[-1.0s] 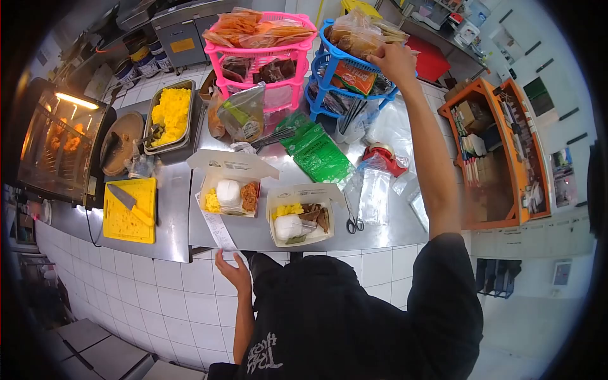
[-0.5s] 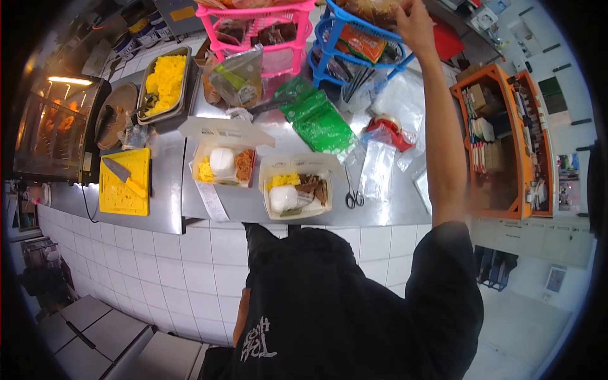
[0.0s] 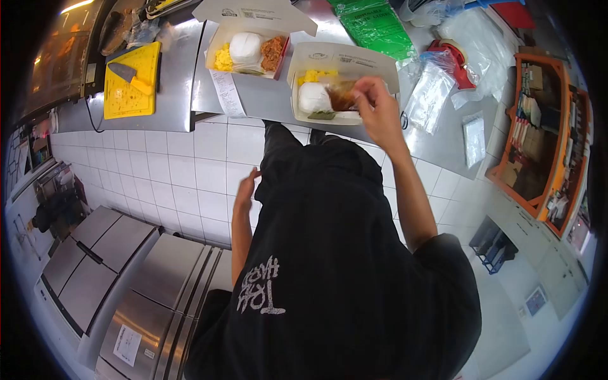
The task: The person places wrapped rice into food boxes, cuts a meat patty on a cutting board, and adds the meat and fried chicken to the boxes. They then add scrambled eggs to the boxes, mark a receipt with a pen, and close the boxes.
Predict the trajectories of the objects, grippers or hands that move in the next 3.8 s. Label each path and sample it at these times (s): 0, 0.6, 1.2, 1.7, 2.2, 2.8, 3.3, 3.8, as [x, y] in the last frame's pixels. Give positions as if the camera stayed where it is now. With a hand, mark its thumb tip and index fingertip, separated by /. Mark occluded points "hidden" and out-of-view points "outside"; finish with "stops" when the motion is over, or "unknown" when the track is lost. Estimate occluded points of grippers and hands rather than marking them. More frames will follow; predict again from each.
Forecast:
orange Mang Katsu food box: [337, 92] [337, 100] [337, 102] [341, 102] [333, 105] stops
brown sauce packet: [343, 95] [350, 111] hidden hidden hidden hidden hidden hidden
left hand: [254, 165]/[263, 167] [296, 95]/[305, 84] [304, 103]/[302, 88] [301, 111]/[297, 90] [309, 124]/[293, 95] [329, 127]/[335, 90] [303, 131]/[321, 122] [311, 127]/[321, 116]
right hand: [359, 91]/[360, 85] [389, 101]/[384, 83] [373, 110]/[378, 97] [375, 113]/[383, 98] [352, 135]/[360, 102] [357, 125]/[339, 97] [348, 131]/[340, 103] [346, 132]/[334, 103]

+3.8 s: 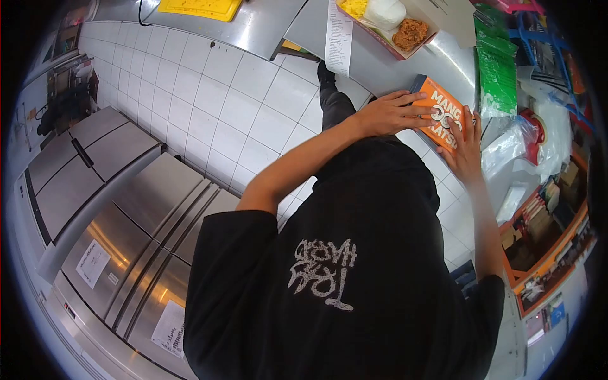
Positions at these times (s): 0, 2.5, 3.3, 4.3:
orange Mang Katsu food box: [442, 115] [459, 107] stops
left hand: [415, 126]/[433, 123] outside [323, 22]/outside outside
right hand: [439, 147]/[448, 118] [441, 12]/[447, 6] [370, 25]/[388, 14] [448, 33]/[450, 22]

